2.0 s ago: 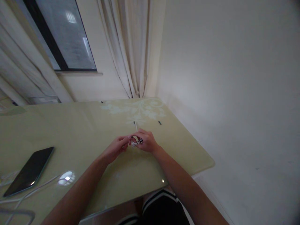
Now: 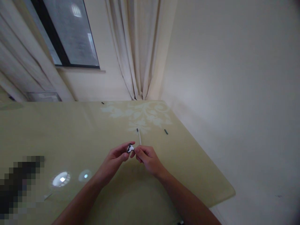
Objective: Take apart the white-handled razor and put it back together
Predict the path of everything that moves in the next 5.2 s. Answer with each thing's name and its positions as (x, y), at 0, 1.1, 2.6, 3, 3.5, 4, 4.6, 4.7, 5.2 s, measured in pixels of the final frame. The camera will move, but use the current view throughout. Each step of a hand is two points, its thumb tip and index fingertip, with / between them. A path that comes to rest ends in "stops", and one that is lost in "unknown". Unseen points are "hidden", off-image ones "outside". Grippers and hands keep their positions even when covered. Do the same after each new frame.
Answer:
white-handled razor: (134, 149) (134, 153) (139, 154) (139, 152) stops
left hand: (129, 153)/(133, 143) (131, 156)/(134, 145) (132, 157)/(134, 145) (133, 152)/(133, 145) (131, 154)/(133, 145) (129, 151)/(130, 149) (129, 151)/(131, 148) stops
right hand: (136, 148)/(131, 158) (135, 151)/(133, 161) (132, 155)/(132, 161) (132, 151)/(132, 157) (133, 153)/(129, 152) (137, 147)/(129, 154) (134, 150)/(130, 155) (134, 150)/(130, 156) (132, 152)/(132, 157)

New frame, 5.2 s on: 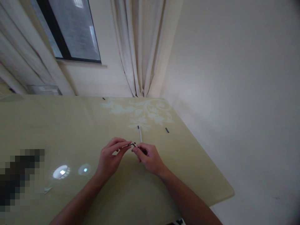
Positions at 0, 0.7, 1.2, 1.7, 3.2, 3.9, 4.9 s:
white-handled razor: (139, 148) (140, 148) (140, 149) (140, 149) (140, 149) (176, 121) (172, 127)
razor blade cartridge: (127, 146) (126, 145) (128, 145) (129, 146) (129, 145) (171, 114) (169, 123)
white toothbrush: (140, 134) (140, 134) (140, 134) (140, 134) (140, 134) (140, 134) (136, 139)
left hand: (129, 146)/(131, 143) (128, 146)/(130, 143) (129, 146)/(130, 142) (128, 146)/(130, 143) (128, 145)/(129, 143) (139, 151)/(145, 145) (135, 149)/(130, 154)
right hand: (133, 149)/(133, 154) (134, 148)/(132, 154) (134, 149)/(132, 152) (133, 149)/(131, 152) (133, 150)/(132, 152) (175, 120)/(171, 121) (171, 127)/(171, 129)

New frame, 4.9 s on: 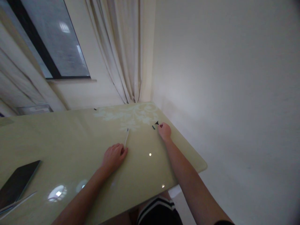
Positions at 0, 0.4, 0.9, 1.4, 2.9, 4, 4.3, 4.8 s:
razor blade cartridge: (153, 128) (153, 128) (153, 128) (148, 131) (127, 143) (126, 144) (126, 145) (122, 142)
white toothbrush: (127, 139) (128, 130) (163, 125) (153, 130) (134, 137) (130, 142) (132, 141) (131, 139)
left hand: (127, 148)/(122, 154) (125, 138)/(121, 147) (153, 134)/(150, 128) (149, 133)/(148, 131) (128, 149)/(132, 142) (129, 153)/(128, 143) (128, 153)/(129, 144) (124, 147)/(125, 140)
right hand: (159, 126)/(159, 127) (150, 122)/(146, 129) (166, 117)/(161, 124) (156, 121)/(153, 123) (129, 143)/(129, 146) (126, 151)/(127, 153) (128, 148)/(128, 151) (131, 141)/(134, 149)

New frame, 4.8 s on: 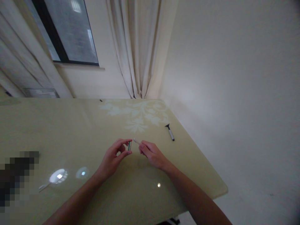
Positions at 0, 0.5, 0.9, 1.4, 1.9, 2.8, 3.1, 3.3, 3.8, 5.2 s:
white toothbrush: (139, 144) (138, 147) (135, 151) (135, 152) (135, 150) (139, 142) (138, 143) (136, 144) (135, 149) (138, 145)
right hand: (139, 144)/(140, 154) (138, 147)/(144, 156) (136, 150)/(143, 159) (136, 150)/(143, 158) (136, 151)/(141, 158) (139, 145)/(142, 151) (137, 145)/(141, 150) (136, 146)/(140, 150) (135, 149)/(140, 151) (138, 148)/(143, 150)

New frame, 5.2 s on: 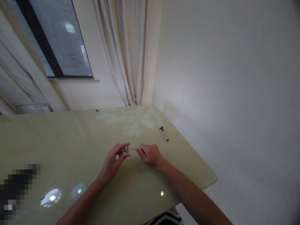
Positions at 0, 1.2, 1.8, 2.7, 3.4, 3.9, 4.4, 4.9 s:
white toothbrush: (135, 149) (134, 150) (133, 155) (136, 149) (136, 151) (133, 151) (136, 149) (132, 155)

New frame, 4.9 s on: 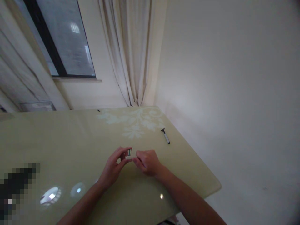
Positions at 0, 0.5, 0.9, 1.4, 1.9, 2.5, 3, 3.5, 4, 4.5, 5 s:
white toothbrush: (133, 157) (134, 154) (136, 152) (134, 157) (137, 151) (135, 153) (135, 154) (137, 152) (134, 156) (137, 151) (133, 156)

